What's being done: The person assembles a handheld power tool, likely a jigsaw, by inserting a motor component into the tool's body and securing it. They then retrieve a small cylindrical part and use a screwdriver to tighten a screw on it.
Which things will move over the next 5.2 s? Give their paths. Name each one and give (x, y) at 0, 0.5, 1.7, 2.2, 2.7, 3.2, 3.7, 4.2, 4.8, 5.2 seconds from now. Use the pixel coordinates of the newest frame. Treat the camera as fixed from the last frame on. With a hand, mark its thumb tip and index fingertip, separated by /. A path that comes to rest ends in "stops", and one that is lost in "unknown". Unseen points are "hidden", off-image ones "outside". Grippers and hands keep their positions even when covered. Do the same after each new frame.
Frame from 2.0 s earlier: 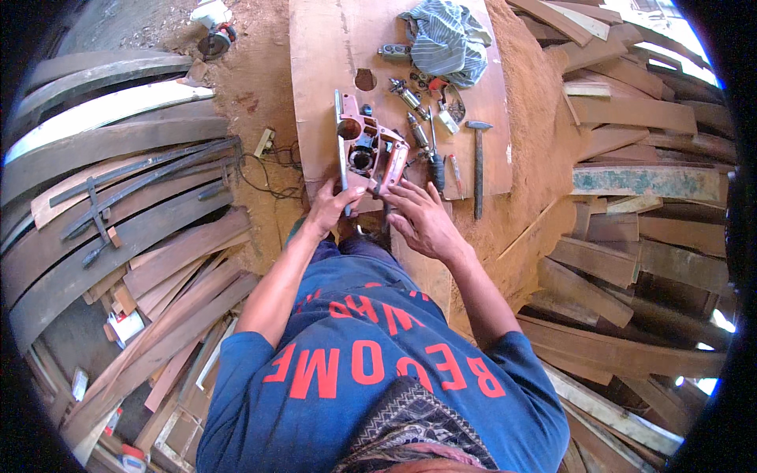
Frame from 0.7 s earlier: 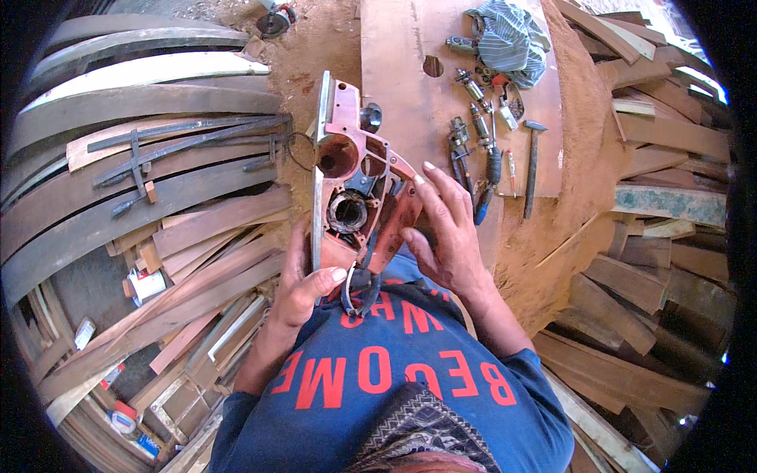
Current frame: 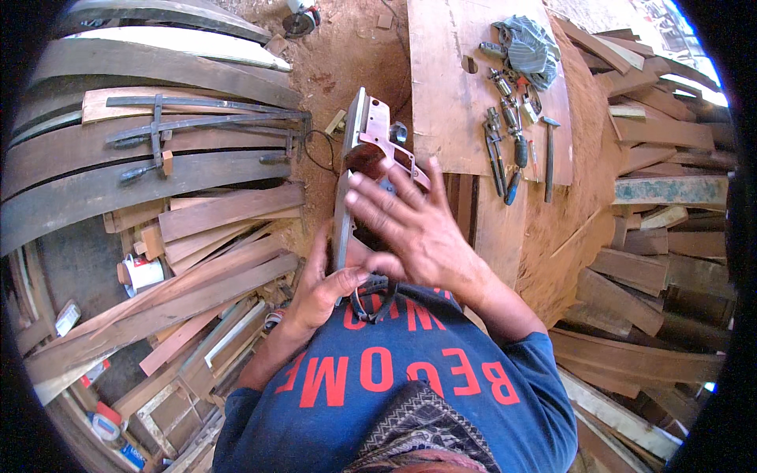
pink electric planer body: (371, 187) (370, 216) (385, 212) (395, 207) (390, 201) (393, 198) (393, 194) (393, 197) (401, 198) (404, 208)
left hand: (362, 272)/(353, 226) (359, 291)/(344, 237) (371, 284)/(360, 230) (371, 276)/(367, 228) (369, 264)/(364, 218) (370, 262)/(366, 216) (370, 260)/(366, 221) (374, 265)/(366, 215) (379, 273)/(364, 221) (374, 283)/(370, 221)
right hand: (362, 268)/(353, 195) (365, 234)/(364, 220) (401, 218)/(394, 171) (457, 209)/(453, 184) (431, 234)/(411, 203) (432, 228)/(417, 201) (414, 286)/(389, 258) (391, 298)/(374, 248) (373, 292)/(363, 223) (459, 192)/(461, 163)

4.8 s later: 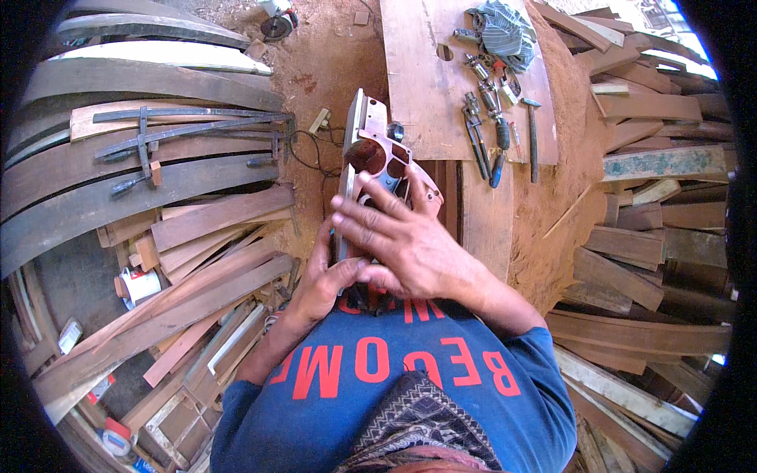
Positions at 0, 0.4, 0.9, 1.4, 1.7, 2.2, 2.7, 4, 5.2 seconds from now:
pink electric planer body: (378, 184) (385, 191) (407, 188) (416, 167) (409, 160) (388, 159) (400, 144) (464, 109) (476, 130)
left hand: (362, 260)/(345, 211) (356, 269)/(351, 210) (372, 281)/(356, 200) (379, 261)/(358, 188) (375, 242)/(362, 181) (359, 232)/(350, 191) (374, 189)/(372, 165) (445, 143)/(438, 129) (408, 226)/(407, 207)
right hand: (356, 278)/(342, 211) (435, 173)/(436, 145) (455, 187)/(452, 157) (451, 171)/(453, 135) (441, 194)/(428, 164) (409, 260)/(382, 229) (440, 207)/(433, 192) (488, 198)/(482, 193) (425, 238)/(415, 223)

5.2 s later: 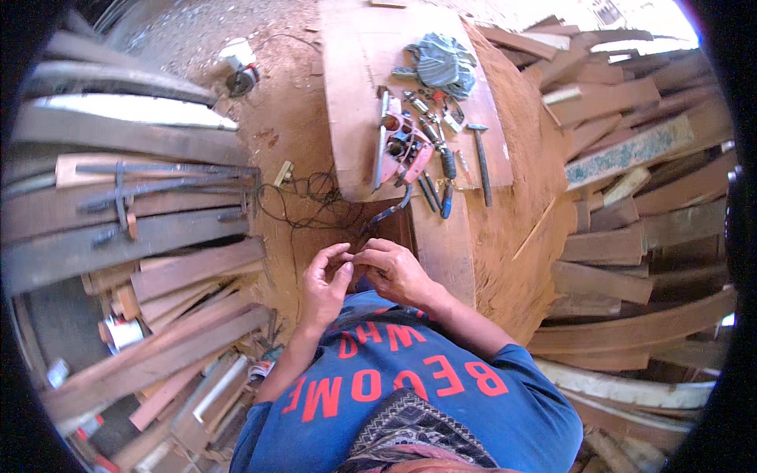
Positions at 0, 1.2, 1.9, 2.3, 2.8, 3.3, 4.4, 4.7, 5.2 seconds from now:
left hand: (349, 264)/(346, 246) (259, 390)/(257, 386) outside outside outside outside outside (116, 467)/(118, 470) (114, 465)/(118, 471)
right hand: (366, 274)/(354, 260) (284, 394)/(246, 396) (244, 364)/(236, 357) (291, 321)/(286, 310) (307, 321)/(308, 315) (309, 324)/(309, 319) (295, 327)/(296, 317) (297, 340)/(297, 327) (322, 331)/(316, 323)

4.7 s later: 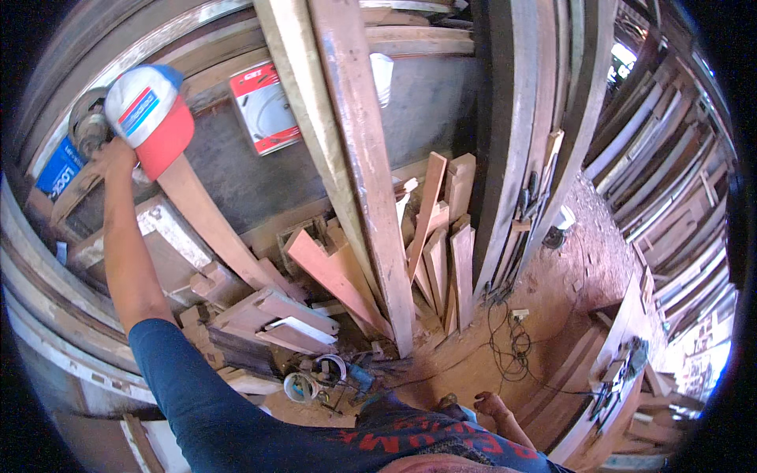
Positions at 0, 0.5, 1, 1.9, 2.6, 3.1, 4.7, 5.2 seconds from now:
small oil bottle with nozzle: hidden hidden hidden hidden hidden (103, 137) (583, 448) (585, 447)
left hand: (134, 142)/(124, 144) (136, 138)/(122, 143) (131, 137)/(118, 141) (128, 139)/(119, 133) (111, 133)/(108, 134) (87, 134)/(82, 137) unknown
right hand: (473, 406)/(476, 399) (466, 416)/(467, 408) (463, 413)/(466, 405) (469, 404)/(469, 399) (472, 408)/(470, 404) (475, 404)/(474, 397) (584, 450)/(584, 440) (588, 447)/(589, 438)

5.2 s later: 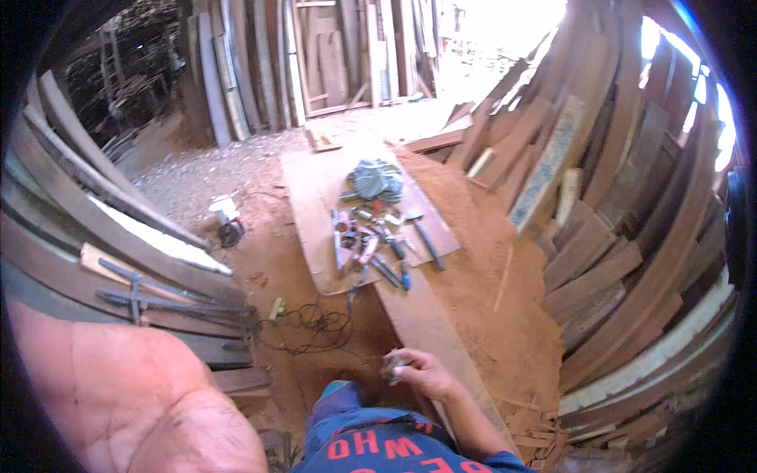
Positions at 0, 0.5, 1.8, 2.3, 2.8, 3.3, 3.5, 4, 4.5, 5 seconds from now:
small oil bottle with nozzle: (393, 369) (397, 291) (420, 262) (436, 264) (445, 268) (450, 270) (447, 268) (437, 242) (424, 239) (425, 267)
motor armature with bearing: hidden (362, 217) (362, 217) (362, 217) (362, 217) (368, 232) (371, 231) (376, 202) (402, 274) (401, 300)
right hand: (393, 367)/(386, 354) (392, 297)/(394, 283) (417, 268)/(418, 262) (433, 268)/(434, 262) (444, 273)/(444, 268) (447, 275)/(448, 270) (445, 274)/(447, 268) (435, 248)/(435, 240) (429, 244)/(423, 229) (434, 263)/(425, 256)

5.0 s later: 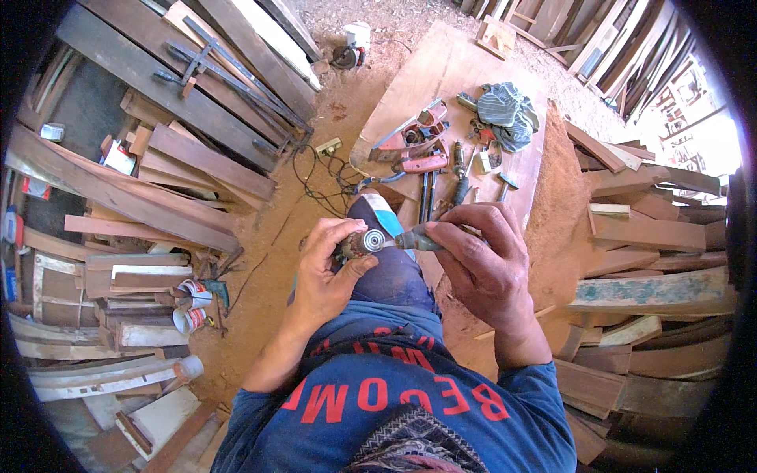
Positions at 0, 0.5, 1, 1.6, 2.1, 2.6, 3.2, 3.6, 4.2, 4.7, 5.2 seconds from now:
right hand: (442, 248)/(431, 227) (439, 247)/(425, 228) (443, 249)/(426, 224) (446, 243)/(431, 221) (447, 262)/(431, 232) (442, 264)/(429, 234) (442, 254)/(427, 233) (447, 257)/(433, 228) (444, 261)/(430, 232) (446, 251)/(434, 222) (441, 255)/(429, 226)

